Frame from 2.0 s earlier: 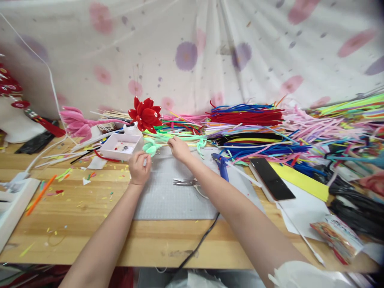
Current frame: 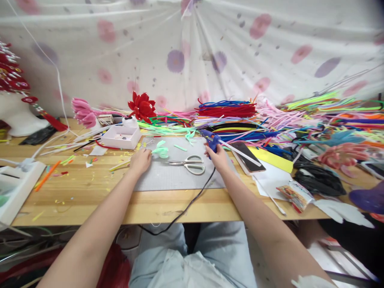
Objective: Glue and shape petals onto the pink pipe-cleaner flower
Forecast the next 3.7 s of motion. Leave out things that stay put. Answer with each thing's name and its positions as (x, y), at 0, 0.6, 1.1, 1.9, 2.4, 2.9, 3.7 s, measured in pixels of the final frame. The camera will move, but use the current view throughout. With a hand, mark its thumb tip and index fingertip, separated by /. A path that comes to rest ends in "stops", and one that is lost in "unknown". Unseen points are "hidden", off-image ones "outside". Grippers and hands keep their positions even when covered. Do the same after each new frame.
mint green pipe-cleaner flower with yellow stem: (160, 150) (161, 150) (162, 150) (162, 150) (163, 147) (166, 147) (166, 145)
blue hot glue gun: (211, 141) (158, 139) (90, 157) (95, 160) stops
long mint green pipe cleaners: (168, 129) (168, 129) (168, 129) (168, 129) (168, 129) (168, 129) (184, 118)
right hand: (206, 147)/(207, 146) (157, 151)/(160, 138) (180, 157)/(180, 146) (189, 154)/(187, 151) (193, 142)/(193, 143) (190, 128)/(187, 129) (209, 113)/(208, 115)

